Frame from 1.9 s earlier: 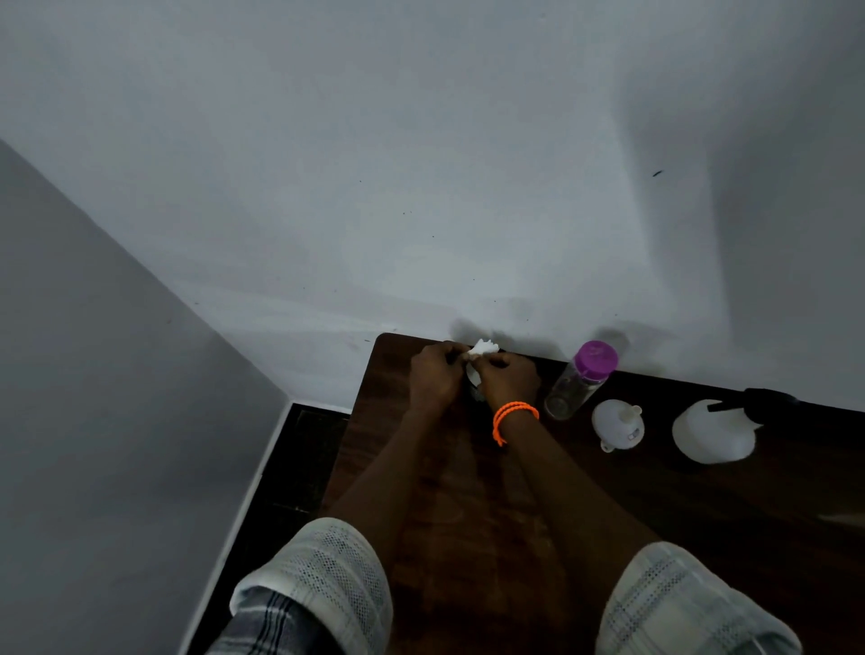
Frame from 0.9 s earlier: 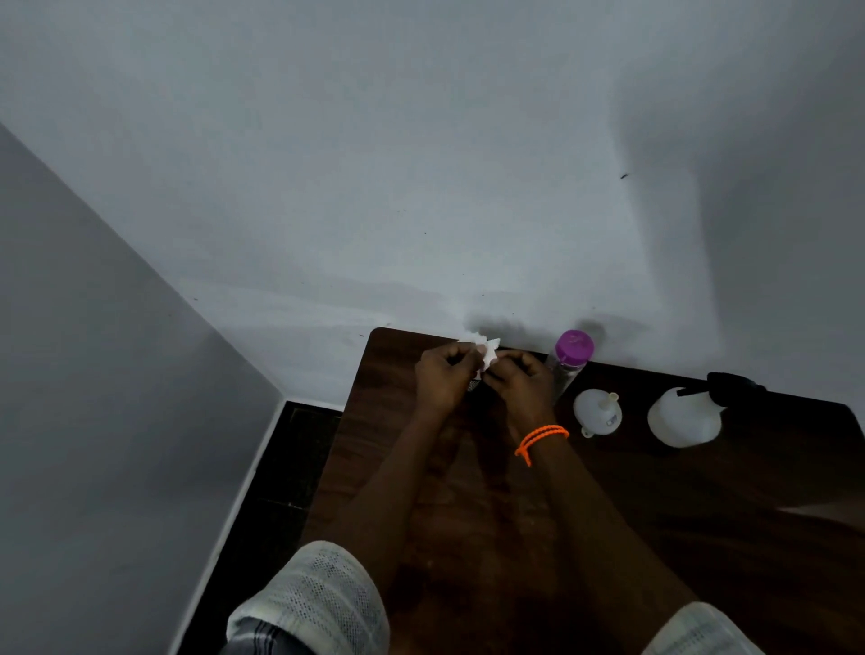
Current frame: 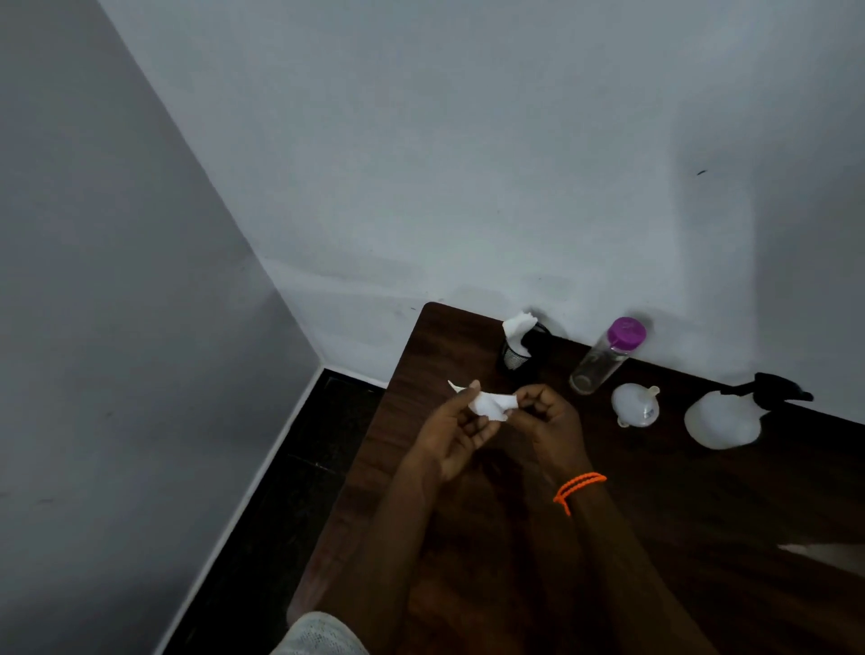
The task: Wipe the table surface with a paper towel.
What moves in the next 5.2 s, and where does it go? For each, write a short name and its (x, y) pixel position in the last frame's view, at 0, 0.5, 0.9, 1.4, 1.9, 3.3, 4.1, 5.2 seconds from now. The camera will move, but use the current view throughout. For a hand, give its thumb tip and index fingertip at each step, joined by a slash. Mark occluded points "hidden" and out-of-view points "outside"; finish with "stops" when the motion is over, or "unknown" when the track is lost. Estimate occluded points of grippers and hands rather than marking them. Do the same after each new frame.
white paper towel: (489, 404) (444, 423) (449, 414) (455, 399) (453, 383) (356, 553) (395, 638) (466, 399)
left hand: (480, 386)/(490, 395) (448, 436)/(440, 416) (433, 436)/(418, 417) (425, 442)/(400, 430) (439, 401)/(437, 369) (348, 617)/(330, 561) outside (462, 417)/(448, 385)
right hand: (508, 420)/(512, 406) (464, 420)/(468, 417) (463, 399)/(464, 393) (486, 394)/(493, 384) (451, 408)/(455, 388) (354, 613)/(360, 555) outside/(399, 641) (465, 431)/(469, 397)

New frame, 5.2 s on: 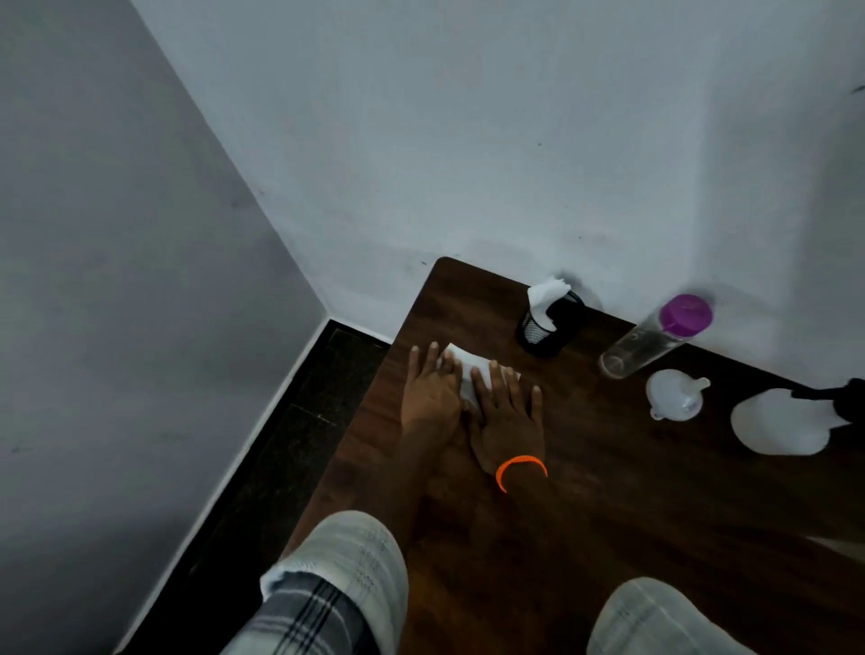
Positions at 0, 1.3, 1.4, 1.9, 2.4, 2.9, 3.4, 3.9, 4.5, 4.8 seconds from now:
white paper towel: (476, 374) (488, 571) (482, 601) (545, 641) (563, 506) (598, 414) (625, 475) (616, 634) outside (665, 564)
left hand: (469, 395)/(456, 357) (476, 631)/(457, 591) outside/(452, 630) outside/(509, 653) (562, 536)/(551, 482) (582, 433)/(589, 391) (616, 509)/(612, 460) outside/(583, 640) outside/(654, 646) (653, 617)/(630, 564)
right hand: (471, 411)/(480, 372) (482, 631)/(490, 570) outside/(488, 603) outside/(558, 648) (563, 552)/(579, 504) (595, 444)/(611, 411) (612, 519)/(640, 482) outside/(628, 646) outside (666, 609)/(677, 565)

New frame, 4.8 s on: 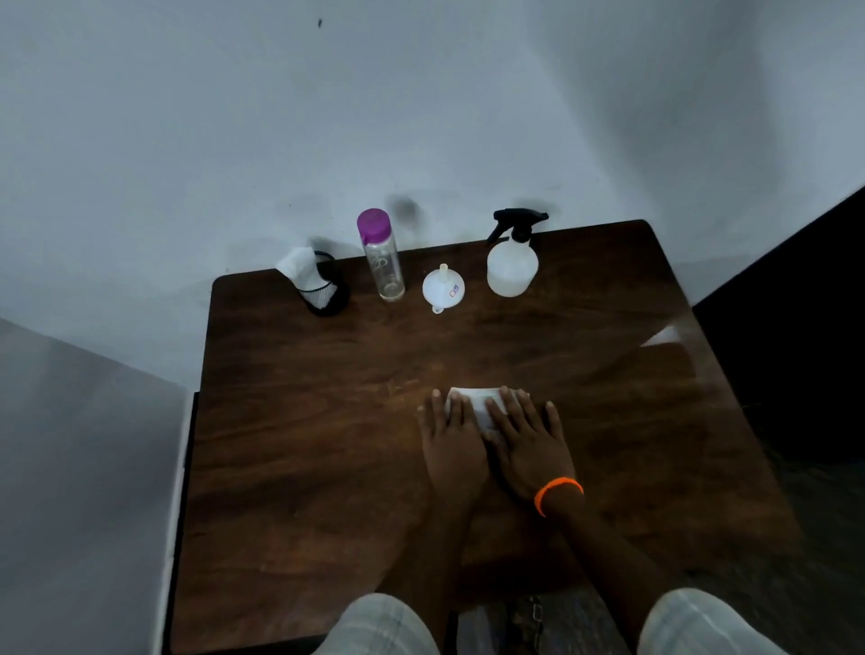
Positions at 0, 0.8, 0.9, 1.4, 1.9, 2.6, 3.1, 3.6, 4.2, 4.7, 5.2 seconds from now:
white paper towel: (481, 409) (493, 318) (506, 318) (544, 388) (589, 509) (568, 384) (552, 302) (616, 330) (665, 470) (557, 514) (469, 521)
left hand: (483, 450)/(464, 425) (495, 339)/(483, 311) (505, 339)/(495, 311) (534, 421)/(532, 381) (584, 564)/(572, 517) (566, 405)/(553, 370) (558, 328)/(542, 305) (609, 354)/(607, 326) (640, 505)/(644, 477) (529, 567)/(535, 539) (445, 597)/(445, 529)
right hand: (494, 439)/(492, 405) (504, 341)/(508, 311) (517, 342)/(522, 312) (552, 420)/(557, 387) (608, 553)/(606, 506) (586, 402)/(580, 372) (568, 316)/(563, 294) (624, 352)/(630, 325) (659, 504)/(678, 477) (538, 560)/(569, 532) (507, 560)/(509, 526)

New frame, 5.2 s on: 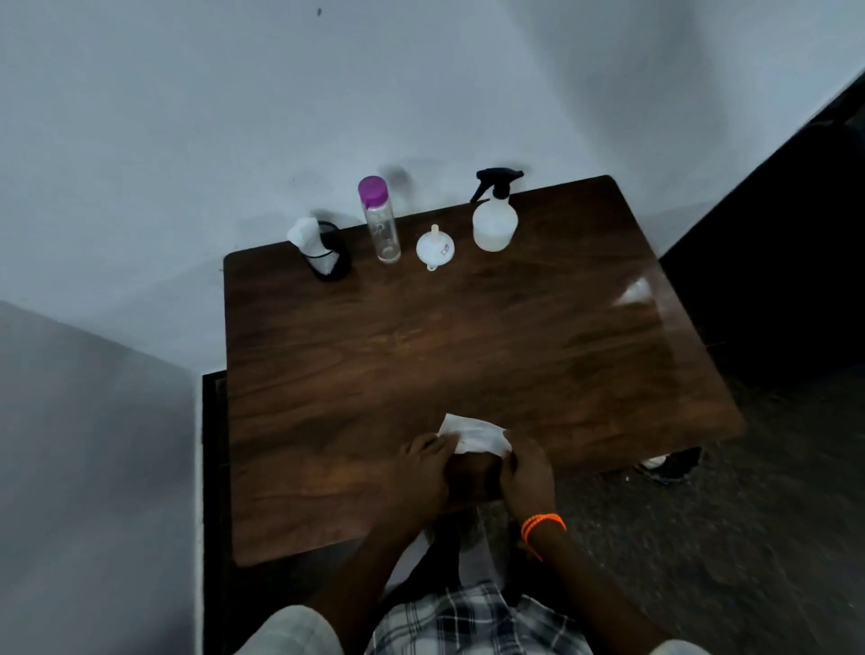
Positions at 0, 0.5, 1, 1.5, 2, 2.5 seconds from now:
white paper towel: (474, 436) (460, 432) (471, 412) (593, 408) (736, 448) (789, 444)
left hand: (460, 493)/(455, 445) (461, 457)/(467, 428) (474, 422)/(466, 405) (590, 408)/(591, 395) (709, 446)/(719, 447) (791, 440)/(787, 432)
right hand: (508, 463)/(508, 439) (468, 452)/(471, 438) (474, 433)/(471, 417) (594, 420)/(603, 398) (734, 455)/(743, 440) (796, 456)/(805, 447)

